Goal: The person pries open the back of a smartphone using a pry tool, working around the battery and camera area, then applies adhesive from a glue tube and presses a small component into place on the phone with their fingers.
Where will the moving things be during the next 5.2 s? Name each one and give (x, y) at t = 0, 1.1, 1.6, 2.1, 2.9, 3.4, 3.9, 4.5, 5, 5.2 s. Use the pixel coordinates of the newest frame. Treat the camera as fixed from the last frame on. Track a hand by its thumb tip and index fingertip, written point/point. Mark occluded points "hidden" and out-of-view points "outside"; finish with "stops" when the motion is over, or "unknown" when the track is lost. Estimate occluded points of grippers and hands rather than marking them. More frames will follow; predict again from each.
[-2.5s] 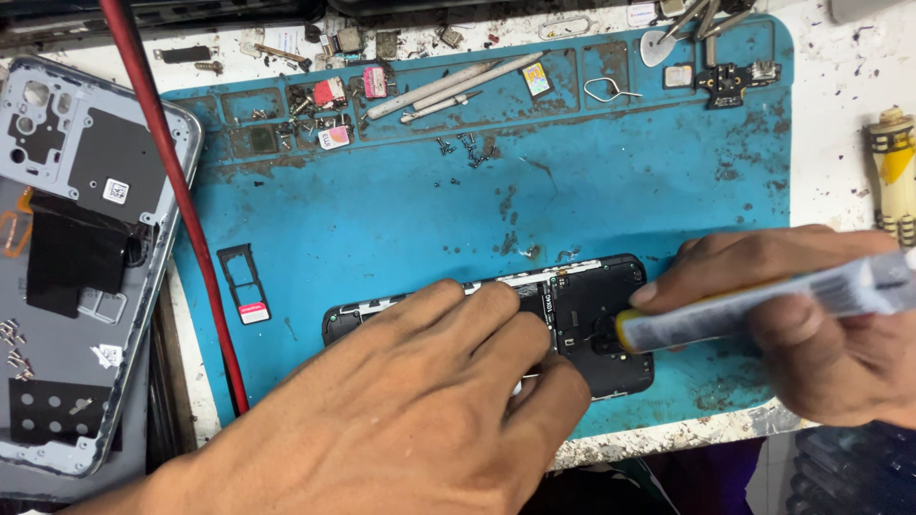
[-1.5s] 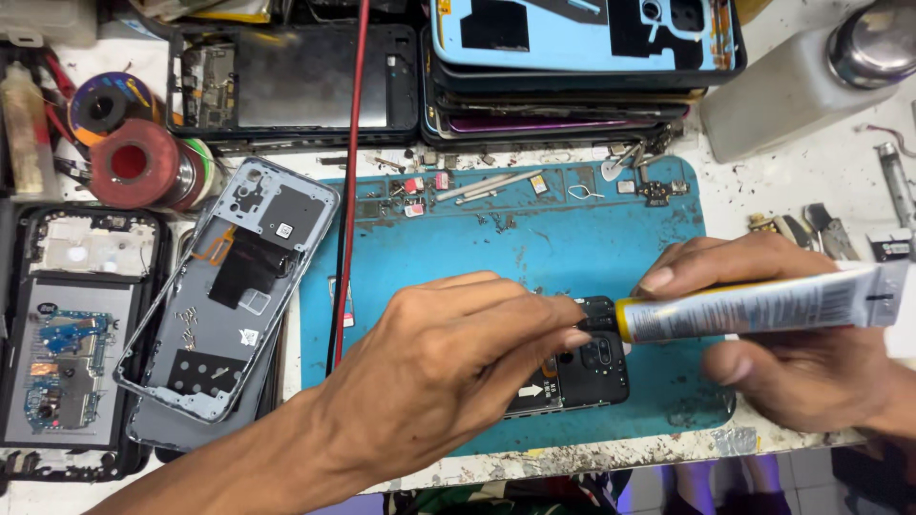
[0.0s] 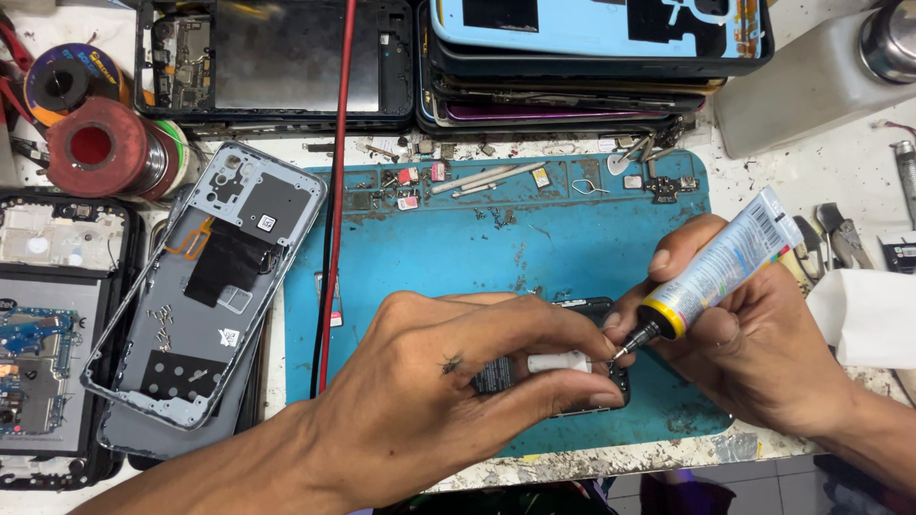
glue tube with yellow collar: (719, 267) (738, 283) (762, 392) (742, 362) (728, 356) (655, 417) (661, 343) (668, 348) (665, 370) (642, 382)
white glue cap: (558, 363) (544, 360) (544, 353) (548, 344) (556, 328) (579, 323) (602, 319) (612, 330) (619, 345) (617, 358)
left hand: (605, 399)/(609, 356) (593, 386)/(591, 343) (587, 384)/(587, 351) (601, 385)/(628, 353) (587, 359)/(588, 323) (588, 394)/(602, 348) (558, 363)/(565, 335) (581, 369)/(583, 332) (588, 390)/(598, 351) (577, 392)/(588, 362)
right hand: (722, 319)/(663, 269) (697, 342)/(683, 286) (656, 399)/(680, 357) (671, 374)/(667, 287) (696, 363)/(699, 301) (673, 387)/(648, 327) (672, 406)/(675, 320) (659, 408)/(659, 307) (650, 420)/(647, 333) (612, 409)/(594, 340)

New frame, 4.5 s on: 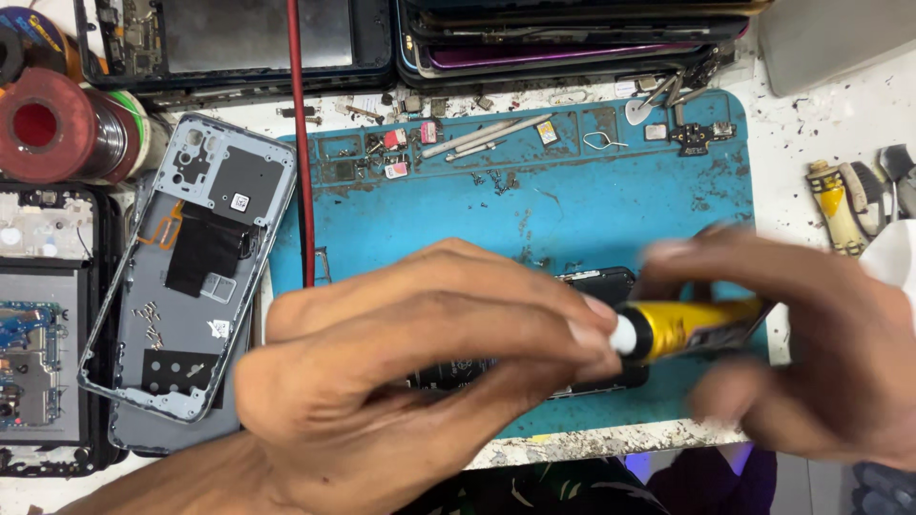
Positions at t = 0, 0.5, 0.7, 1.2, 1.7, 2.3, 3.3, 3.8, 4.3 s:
glue tube with yellow collar: (694, 325) (691, 347) (664, 364) (808, 264) stops
white glue cap: (620, 333) (630, 349) (628, 362) (715, 244) (710, 229) stops
small black component with orange flex cable: hidden hidden hidden (576, 323) (578, 341) (580, 346) stops
left hand: (589, 357)/(590, 316) (598, 380)/(609, 337) (586, 380)/(597, 349) (536, 405)/(525, 353) (518, 421)/(502, 376) (523, 415)/(532, 378) (543, 403)/(518, 380) (537, 399)/(547, 355) (542, 385)/(548, 346)
right hand: (683, 385)/(685, 273) (672, 396)/(670, 301) (629, 388)/(609, 312) (755, 292)/(765, 216) (665, 372)/(614, 359) (663, 373)/(610, 362) (660, 364)/(599, 365) (650, 373)/(599, 369) (663, 372)/(599, 364)

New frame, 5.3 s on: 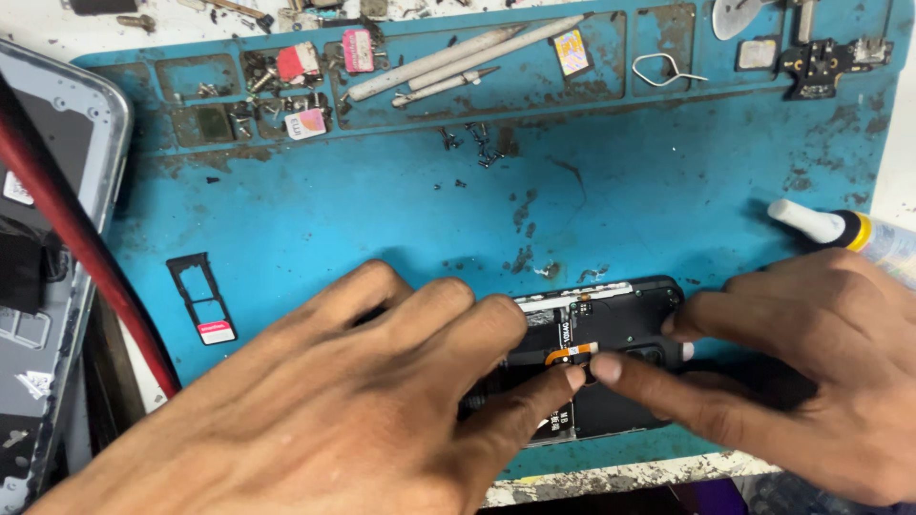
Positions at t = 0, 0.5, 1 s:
left hand: (485, 475)/(551, 382) (516, 447)/(518, 375) (516, 408)/(524, 369)
right hand: (675, 402)/(610, 369) (667, 400)/(592, 381) (674, 396)/(609, 383)

